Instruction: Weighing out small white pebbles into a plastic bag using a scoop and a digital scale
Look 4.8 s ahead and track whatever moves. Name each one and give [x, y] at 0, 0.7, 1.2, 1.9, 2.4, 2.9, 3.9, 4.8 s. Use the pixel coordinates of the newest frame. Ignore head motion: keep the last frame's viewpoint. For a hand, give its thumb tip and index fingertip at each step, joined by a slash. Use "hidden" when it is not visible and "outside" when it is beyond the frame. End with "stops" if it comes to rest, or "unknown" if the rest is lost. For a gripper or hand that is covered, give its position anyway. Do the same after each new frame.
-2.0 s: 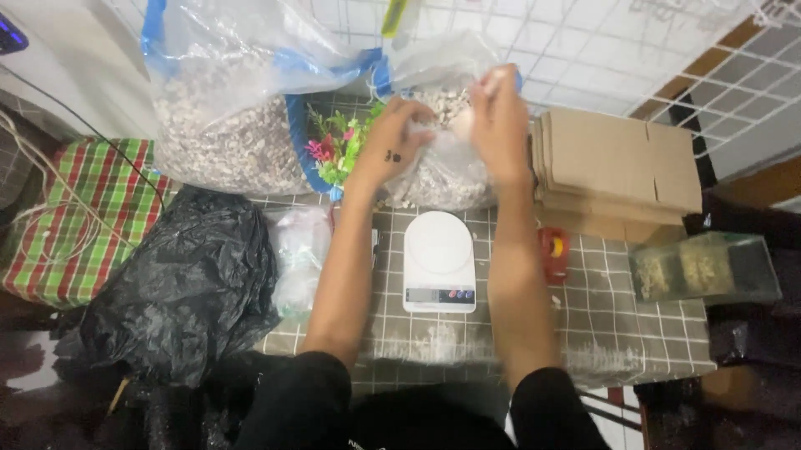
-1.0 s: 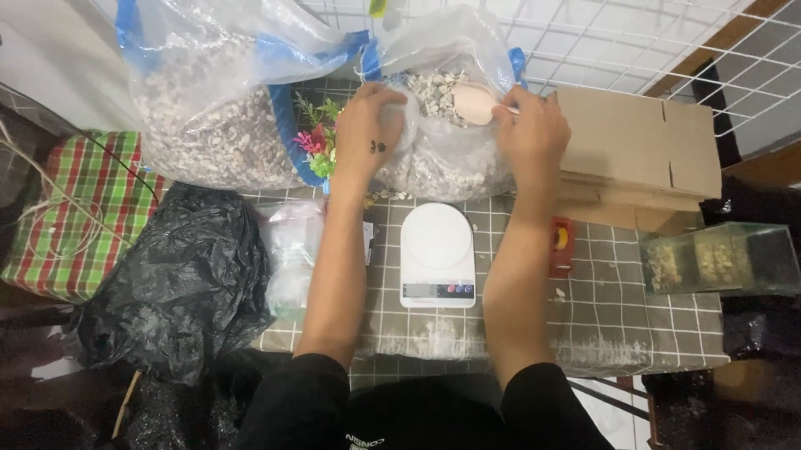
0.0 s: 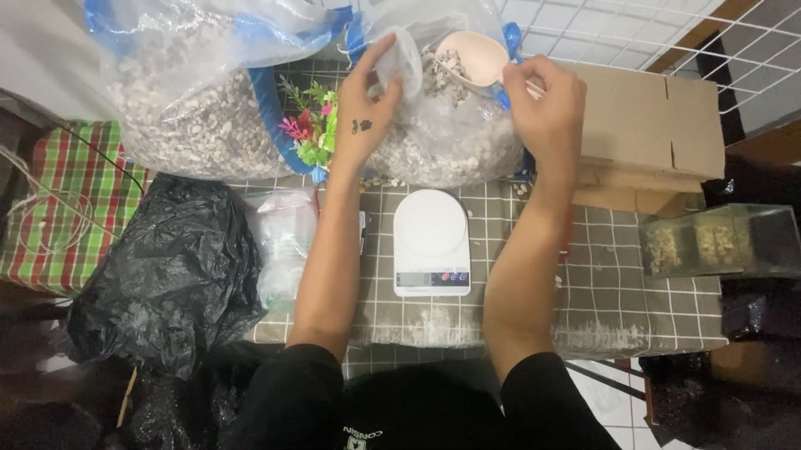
pale pink plastic scoop: [486, 64] [432, 63] [427, 59] [454, 77] [459, 82] [486, 63] [432, 66] [466, 73]
right hand: [509, 66]/[506, 88] [431, 71]/[442, 62] [433, 70]/[442, 69] [459, 75]/[472, 86] [470, 80]/[476, 91] [507, 56]/[514, 64] [427, 75]/[443, 72] [470, 73]/[481, 71]

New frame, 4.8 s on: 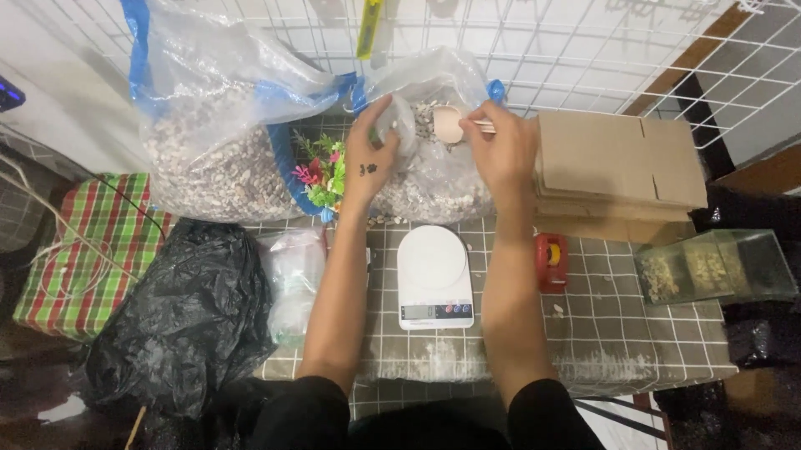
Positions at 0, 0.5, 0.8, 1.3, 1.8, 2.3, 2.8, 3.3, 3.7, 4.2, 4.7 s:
pale pink plastic scoop: [456, 124] [442, 131] [452, 127] [458, 112] [410, 121] [456, 141] [446, 133] [442, 129] [476, 114] [433, 121] [420, 120]
left hand: [392, 134]/[392, 94] [392, 137]/[392, 95] [392, 136]/[393, 96] [393, 138]/[395, 93] [386, 138]/[383, 92] [387, 140]/[389, 94] [388, 144]/[393, 123] [390, 140]/[393, 105] [391, 124]/[385, 96] stops
right hand: [459, 124]/[468, 121] [448, 128]/[454, 130] [467, 120]/[466, 126] [477, 107]/[478, 115] [421, 134]/[417, 126] [472, 136]/[469, 142] [459, 128]/[458, 130] [458, 121]/[454, 127] [501, 113]/[491, 121] [447, 117]/[446, 120] [423, 133]/[427, 118]

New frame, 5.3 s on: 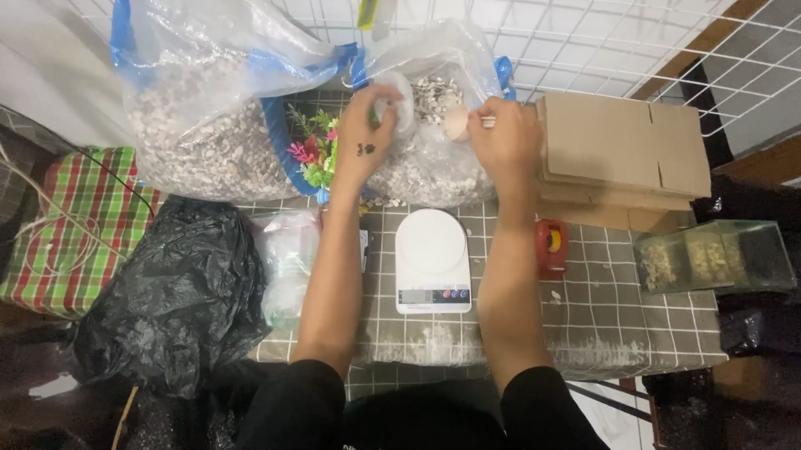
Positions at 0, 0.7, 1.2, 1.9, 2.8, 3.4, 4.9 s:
pale pink plastic scoop: [461, 122] [452, 110] [489, 92] [446, 101] [444, 109] [455, 118] [440, 98]
small clear plastic bag: [397, 103] [396, 101] [425, 104] [416, 107] stops
left hand: [391, 111]/[400, 96] [388, 102]/[395, 73] [415, 111]/[418, 74] [416, 113]/[409, 72] [389, 113]/[397, 67] [391, 111]/[397, 70] [397, 106]/[398, 68]
right hand: [475, 114]/[476, 116] [467, 104]/[459, 106] [517, 91]/[512, 100] [450, 105]/[455, 103] [453, 110]/[450, 104] [464, 112]/[460, 112] [450, 98]/[451, 96]

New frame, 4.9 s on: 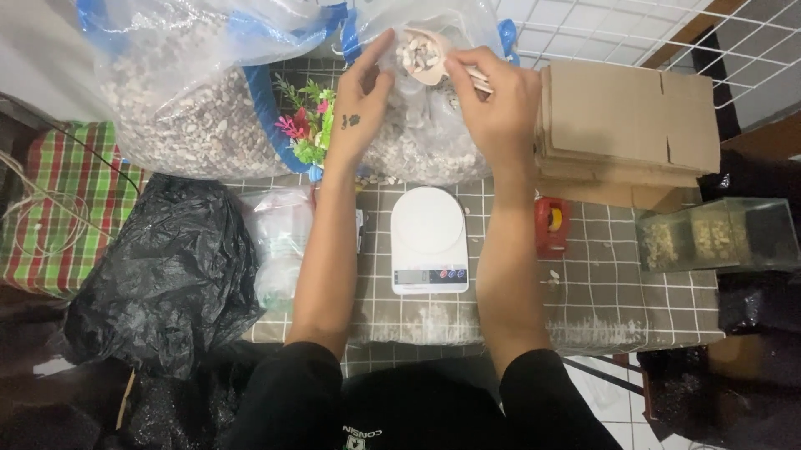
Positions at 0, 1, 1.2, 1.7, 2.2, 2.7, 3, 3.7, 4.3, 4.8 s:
pale pink plastic scoop: [436, 63] [461, 63] [457, 100] [457, 100] [457, 100] [457, 100] [457, 100] [450, 100] [492, 153] [457, 207]
small clear plastic bag: [403, 72] [404, 67] [404, 82] [466, 124] [454, 230] [446, 227] [446, 227] [452, 224] [445, 218] [430, 238]
left hand: [389, 72]/[390, 29] [419, 103]/[414, 66] [402, 73]/[406, 74] [433, 108]/[423, 44] [464, 141]/[460, 127] [383, 199]/[395, 181] [397, 193]/[407, 177] [437, 186]/[450, 188] [432, 187]/[438, 193] [417, 193]/[421, 195]
right hand: [447, 61]/[447, 60] [484, 60]/[475, 60] [489, 53]/[486, 59] [487, 109]/[479, 104] [465, 212]/[456, 197] [491, 224]/[494, 190] [525, 209]/[526, 178] [484, 111]/[478, 108] [537, 184]/[527, 161] [485, 231]/[479, 215]

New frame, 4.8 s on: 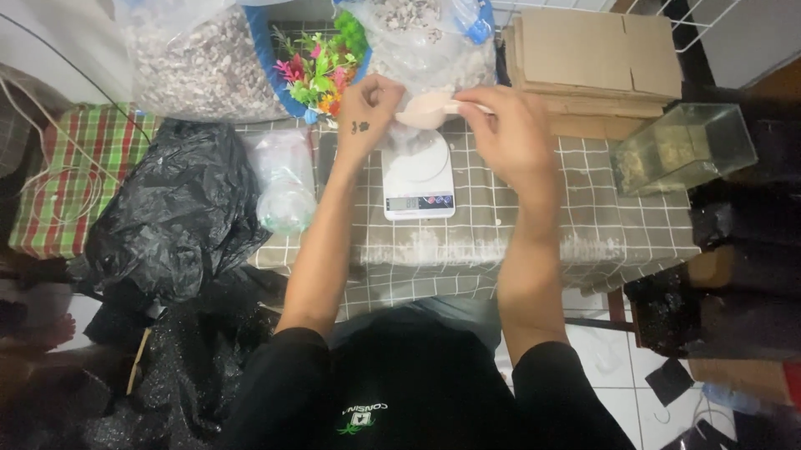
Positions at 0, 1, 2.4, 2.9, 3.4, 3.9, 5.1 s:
pale pink plastic scoop: [437, 109] [457, 122] [470, 132] [460, 123] [456, 119] [486, 113] [458, 122]
small clear plastic bag: [413, 130] [425, 138] [428, 145] [420, 137] [420, 134] [425, 135] [434, 137]
left hand: [399, 89]/[404, 95] [408, 143]/[406, 125] [405, 133]/[403, 129] [402, 131]/[396, 128] [404, 150]/[419, 105] [403, 117]/[403, 124] [432, 111]/[429, 120]
right hand: [457, 105]/[453, 96] [477, 114]/[473, 104] [486, 113]/[478, 116] [474, 104]/[467, 111] [474, 104]/[463, 106] [526, 102]/[514, 102] [482, 103]/[471, 110]

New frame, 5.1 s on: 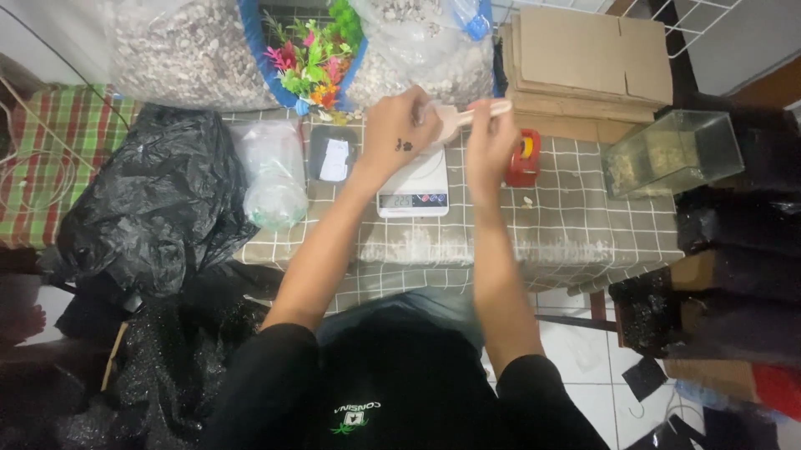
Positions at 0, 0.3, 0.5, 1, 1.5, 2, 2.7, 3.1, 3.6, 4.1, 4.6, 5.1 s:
pale pink plastic scoop: [456, 120] [455, 119] [453, 121] [468, 125] [486, 126] [466, 118] [471, 30] [495, 101] [462, 131] [448, 123] [471, 124] [478, 123]
small clear plastic bag: [432, 135] [420, 133] [419, 136] [424, 138] [437, 141] [417, 132] [413, 136] [413, 136] [432, 142] [419, 141] [417, 135] [422, 134]
left hand: [431, 108]/[427, 118] [403, 126]/[398, 109] [394, 150]/[395, 128] [402, 150]/[416, 129] [428, 136]/[439, 133] [404, 108]/[404, 118] [361, 78]/[375, 85] [375, 84]/[383, 96] [432, 132]/[435, 125] [401, 150]/[406, 127] [396, 135]/[403, 123] [394, 122]/[404, 122]
right hand: [483, 102]/[470, 109] [471, 101]/[461, 112] [470, 103]/[459, 110] [493, 107]/[483, 109] [527, 110]/[507, 114] [505, 105]/[490, 110] [469, 46]/[471, 25] [538, 94]/[526, 101] [482, 114]/[474, 121] [470, 105]/[460, 114] [505, 110]/[490, 114] [516, 111]/[499, 116]

